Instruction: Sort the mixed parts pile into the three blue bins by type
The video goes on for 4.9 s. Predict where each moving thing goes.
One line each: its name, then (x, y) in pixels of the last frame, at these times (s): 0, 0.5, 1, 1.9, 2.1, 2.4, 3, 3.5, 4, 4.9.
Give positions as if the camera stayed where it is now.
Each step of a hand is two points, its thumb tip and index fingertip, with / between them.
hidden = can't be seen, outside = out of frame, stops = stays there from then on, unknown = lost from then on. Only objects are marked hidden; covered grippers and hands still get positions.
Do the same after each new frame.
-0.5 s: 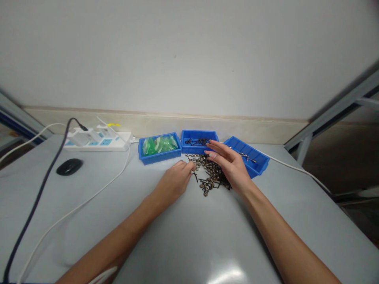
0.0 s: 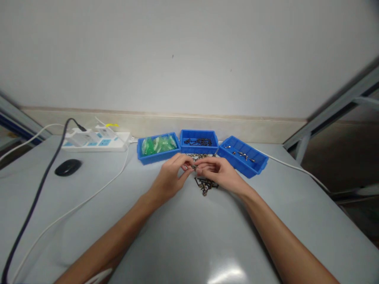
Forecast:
black screw: (196, 178) (196, 180) (194, 168) hidden hidden hidden hidden hidden hidden hidden
silver screw: hidden hidden hidden hidden hidden hidden hidden (187, 166) (189, 164) (200, 160)
left hand: (191, 168)/(193, 166) (194, 180)/(197, 182) (191, 169)/(193, 169) (191, 172)/(192, 172) (189, 171)/(190, 171) (189, 168)/(190, 170) (192, 169)/(191, 164) (183, 171)/(187, 171) (187, 167)/(192, 166) (189, 171)/(191, 166)
right hand: (197, 172)/(194, 166) (207, 155)/(208, 137) (198, 170)/(195, 166) (207, 156)/(204, 145) (206, 156)/(204, 147) (204, 157)/(202, 151) (195, 167)/(195, 165) (203, 154)/(202, 146) (206, 154)/(204, 152) (203, 157)/(203, 155)

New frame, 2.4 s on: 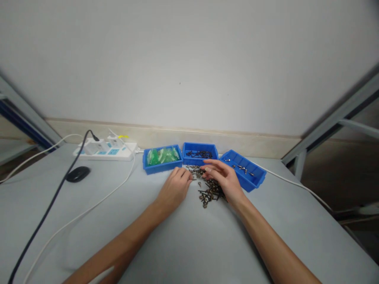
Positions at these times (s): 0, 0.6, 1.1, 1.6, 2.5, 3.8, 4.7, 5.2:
silver screw: hidden hidden (189, 177) (191, 175) (201, 171) (229, 158) hidden hidden
left hand: (190, 179)/(192, 181) (194, 180)/(193, 175) (185, 182)/(189, 182) (189, 177)/(194, 177) (191, 182)/(192, 177) (182, 178)/(187, 177) (195, 178)/(194, 171) (193, 187)/(201, 186)
right hand: (205, 169)/(203, 163) (197, 177)/(196, 176) (204, 165)/(204, 158) (207, 166)/(205, 164) (205, 168)/(204, 167) (228, 157)/(230, 155) (200, 177)/(198, 174) (230, 160)/(234, 151)

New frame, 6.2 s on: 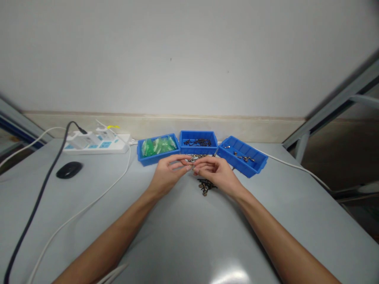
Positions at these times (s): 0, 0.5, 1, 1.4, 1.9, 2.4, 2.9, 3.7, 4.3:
silver screw: (193, 167) (194, 168) (209, 153) hidden hidden hidden hidden hidden hidden
black screw: hidden hidden hidden hidden (196, 173) (191, 165) (200, 161) hidden hidden
left hand: (193, 167)/(191, 158) (193, 166)/(189, 155) (195, 172)/(202, 169) (191, 182)/(208, 176) (192, 173)/(192, 174) (191, 167)/(191, 165) (192, 168)/(197, 164) (190, 163)/(192, 159) (195, 168)/(191, 158)
right hand: (193, 171)/(192, 166) (193, 169)/(194, 166) (211, 152)/(213, 152) (227, 144)/(231, 140) (224, 150)/(223, 145) (212, 155)/(209, 150) (200, 159)/(200, 158) (202, 163)/(199, 160) (197, 168)/(197, 164)

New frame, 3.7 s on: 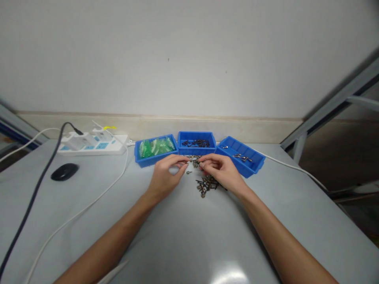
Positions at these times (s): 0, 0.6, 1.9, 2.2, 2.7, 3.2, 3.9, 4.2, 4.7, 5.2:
silver screw: hidden hidden (194, 168) (212, 151) hidden hidden hidden hidden hidden hidden
black screw: hidden hidden hidden (198, 182) (199, 179) (194, 170) (202, 158) hidden hidden hidden
black screw: hidden hidden hidden hidden hidden hidden (200, 182) (195, 174) (194, 167) hidden
left hand: (188, 165)/(190, 160) (193, 169)/(189, 159) (193, 169)/(184, 165) (194, 176)/(198, 175) (194, 177)/(195, 180) (190, 170)/(191, 171) (196, 182)/(198, 184) (191, 174)/(193, 176) (189, 168)/(191, 170) (197, 186)/(207, 188)
right hand: (200, 165)/(198, 161) (195, 169)/(195, 165) (196, 171)/(194, 165) (218, 148)/(216, 147) (221, 148)/(219, 144) (196, 171)/(195, 169) (204, 157)/(202, 156) (209, 149)/(208, 138) (198, 169)/(195, 165) (208, 151)/(205, 144)

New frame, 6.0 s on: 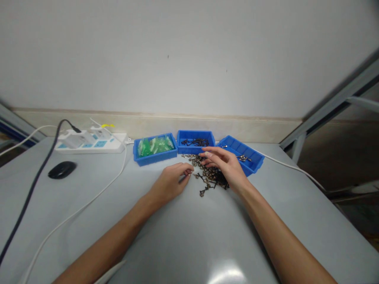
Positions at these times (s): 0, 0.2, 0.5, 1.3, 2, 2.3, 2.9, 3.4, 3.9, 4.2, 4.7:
silver screw: hidden hidden hidden hidden hidden hidden (205, 182) (199, 178) (194, 172) (216, 148) hidden
silver screw: hidden hidden hidden hidden hidden hidden hidden hidden (194, 182) (195, 182) (194, 173)
left hand: (189, 175)/(194, 173) (189, 172)/(193, 161) (191, 174)/(193, 157) (194, 180)/(199, 179) (192, 179)/(193, 181) (199, 186)/(202, 183) (199, 184)/(206, 185) (197, 178)/(198, 180) (191, 172)/(191, 169) (195, 183)/(198, 179) (192, 174)/(193, 171)
right hand: (205, 153)/(202, 150) (200, 164)/(197, 162) (197, 175)/(192, 170) (230, 144)/(233, 137) (206, 156)/(203, 155) (205, 157)/(201, 156) (207, 156)/(204, 155) (207, 158)/(203, 156) (196, 174)/(193, 170) (218, 147)/(221, 144) (201, 164)/(199, 160)

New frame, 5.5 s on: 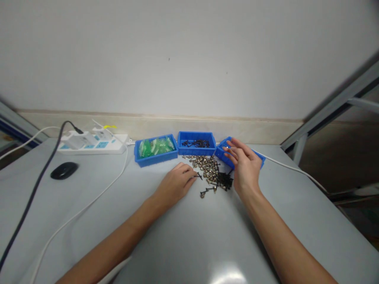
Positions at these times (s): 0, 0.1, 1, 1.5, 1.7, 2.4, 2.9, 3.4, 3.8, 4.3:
black screw: hidden hidden (194, 186) (195, 184) (195, 174) hidden hidden hidden hidden hidden
black screw: hidden hidden hidden hidden (209, 189) (209, 189) (204, 188) (196, 169) (203, 160) hidden
left hand: (196, 178)/(198, 178) (197, 178)/(197, 178) (195, 176)/(192, 174) (192, 182)/(193, 185) (191, 174)/(192, 175) (201, 189)/(202, 188) (199, 186)/(200, 188) (190, 169)/(191, 171) (194, 173)/(195, 172) (201, 185)/(202, 187)
right hand: (229, 147)/(230, 140) (230, 146)/(231, 139) (199, 170)/(198, 168) (208, 157)/(207, 145) (203, 168)/(199, 161) (207, 157)/(207, 141) (206, 157)/(203, 152) (200, 167)/(198, 167) (204, 158)/(200, 159) (203, 158)/(201, 150)

